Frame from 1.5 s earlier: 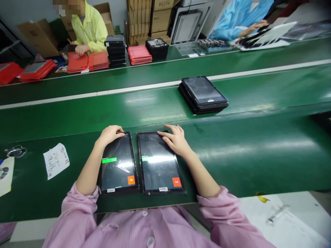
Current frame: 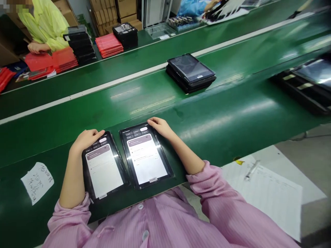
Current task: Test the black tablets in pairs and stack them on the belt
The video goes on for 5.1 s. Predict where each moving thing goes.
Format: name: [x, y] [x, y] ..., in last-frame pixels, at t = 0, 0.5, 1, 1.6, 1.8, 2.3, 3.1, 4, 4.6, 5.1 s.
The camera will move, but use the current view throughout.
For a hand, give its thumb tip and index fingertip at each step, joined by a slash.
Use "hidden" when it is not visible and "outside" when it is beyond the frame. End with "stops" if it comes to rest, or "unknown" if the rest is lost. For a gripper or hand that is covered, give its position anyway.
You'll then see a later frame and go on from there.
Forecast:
left hand: [105, 131]/[99, 140] [103, 138]/[95, 140] [101, 135]/[95, 140] [105, 148]/[103, 131] [104, 152]/[106, 131] [107, 140]/[106, 129] [111, 162]/[112, 132] [109, 156]/[117, 145] [110, 156]/[117, 143] [101, 139]/[103, 132]
right hand: [147, 121]/[147, 123] [140, 122]/[151, 121] [138, 129]/[147, 125] [138, 130]/[145, 123] [145, 138]/[141, 119] [148, 122]/[148, 119] [149, 148]/[149, 122] [153, 139]/[156, 134] [153, 138]/[155, 132] [155, 133]/[156, 129]

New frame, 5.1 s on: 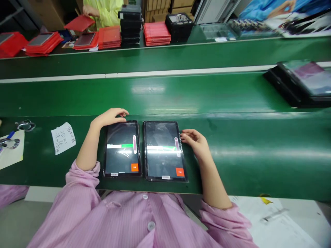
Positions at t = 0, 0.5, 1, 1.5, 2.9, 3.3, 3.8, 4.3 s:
left hand: [125, 121]/[128, 116] [104, 119]/[108, 116] [106, 121]/[107, 117] [108, 128]/[110, 116] [109, 143]/[101, 129] [106, 165]/[99, 144] [119, 147]/[118, 131] [145, 132]/[141, 125]
right hand: [181, 135]/[183, 132] [191, 130]/[195, 129] [220, 127]/[213, 143] [217, 128]/[214, 142] [199, 134]/[206, 131] [179, 167]/[169, 166] [180, 140]/[177, 131] [179, 132]/[179, 129]

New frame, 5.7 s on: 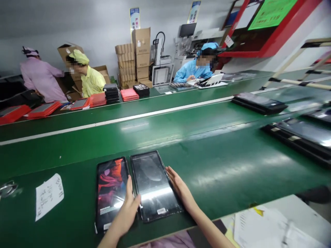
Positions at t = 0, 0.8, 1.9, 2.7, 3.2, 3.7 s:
black tablet: [154, 185] [125, 187] [134, 169] [134, 172] [133, 167] [133, 166]
left hand: [138, 193]/[128, 177] [98, 184]/[101, 166] [107, 150]/[113, 149] [106, 143]/[115, 138] [113, 145]/[115, 146] [116, 161]/[119, 149]
right hand: [175, 176]/[167, 167] [158, 178]/[148, 165] [141, 147]/[138, 144] [142, 137]/[136, 135] [137, 145]/[137, 143] [140, 150]/[138, 142]

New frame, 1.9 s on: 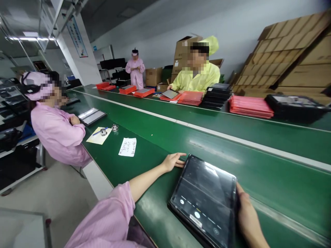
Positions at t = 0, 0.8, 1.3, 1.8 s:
left hand: [181, 152]/[185, 155] [185, 145]/[195, 147] [190, 152]/[191, 155] [183, 170]/[193, 161]
right hand: [241, 189]/[230, 179] [256, 181]/[236, 167] [233, 181]/[231, 177] [233, 190]/[234, 177]

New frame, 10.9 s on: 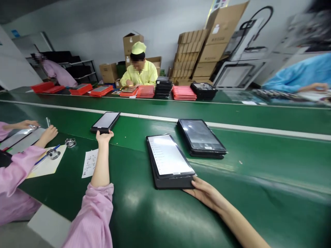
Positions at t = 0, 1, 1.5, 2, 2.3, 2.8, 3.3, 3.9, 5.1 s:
black tablet: [106, 121] [154, 192] stops
black tablet: [170, 157] [202, 215] stops
left hand: [100, 127]/[106, 125] [129, 227]/[136, 212] [135, 233]/[131, 192] [137, 219]/[126, 183] [133, 217]/[124, 183] [138, 207]/[133, 180] [137, 197]/[134, 176] [165, 160]/[166, 159] [162, 165]/[160, 164]
right hand: [191, 182]/[183, 174] outside/[226, 236] outside/[242, 233] outside/[195, 218] outside/[208, 220] [215, 239]/[203, 214] [202, 228]/[192, 204] [210, 178]/[201, 164] [227, 184]/[206, 180]

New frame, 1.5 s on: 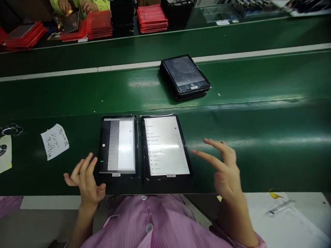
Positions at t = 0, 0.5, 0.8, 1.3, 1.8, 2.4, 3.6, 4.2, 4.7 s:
left hand: [105, 186]/[96, 157] [108, 175]/[91, 151] [104, 174]/[88, 153] [107, 165]/[101, 145] [105, 158]/[102, 140] [131, 114]/[134, 113] [128, 121]/[129, 120] [126, 118]/[118, 122] [120, 121]/[112, 123]
right hand: [218, 173]/[190, 149] [170, 171]/[158, 152] [175, 167]/[167, 150] [172, 159]/[166, 146] [164, 156]/[157, 143] [172, 116]/[166, 106] [184, 117]/[170, 119] [174, 103]/[173, 113] [167, 114]/[176, 115]

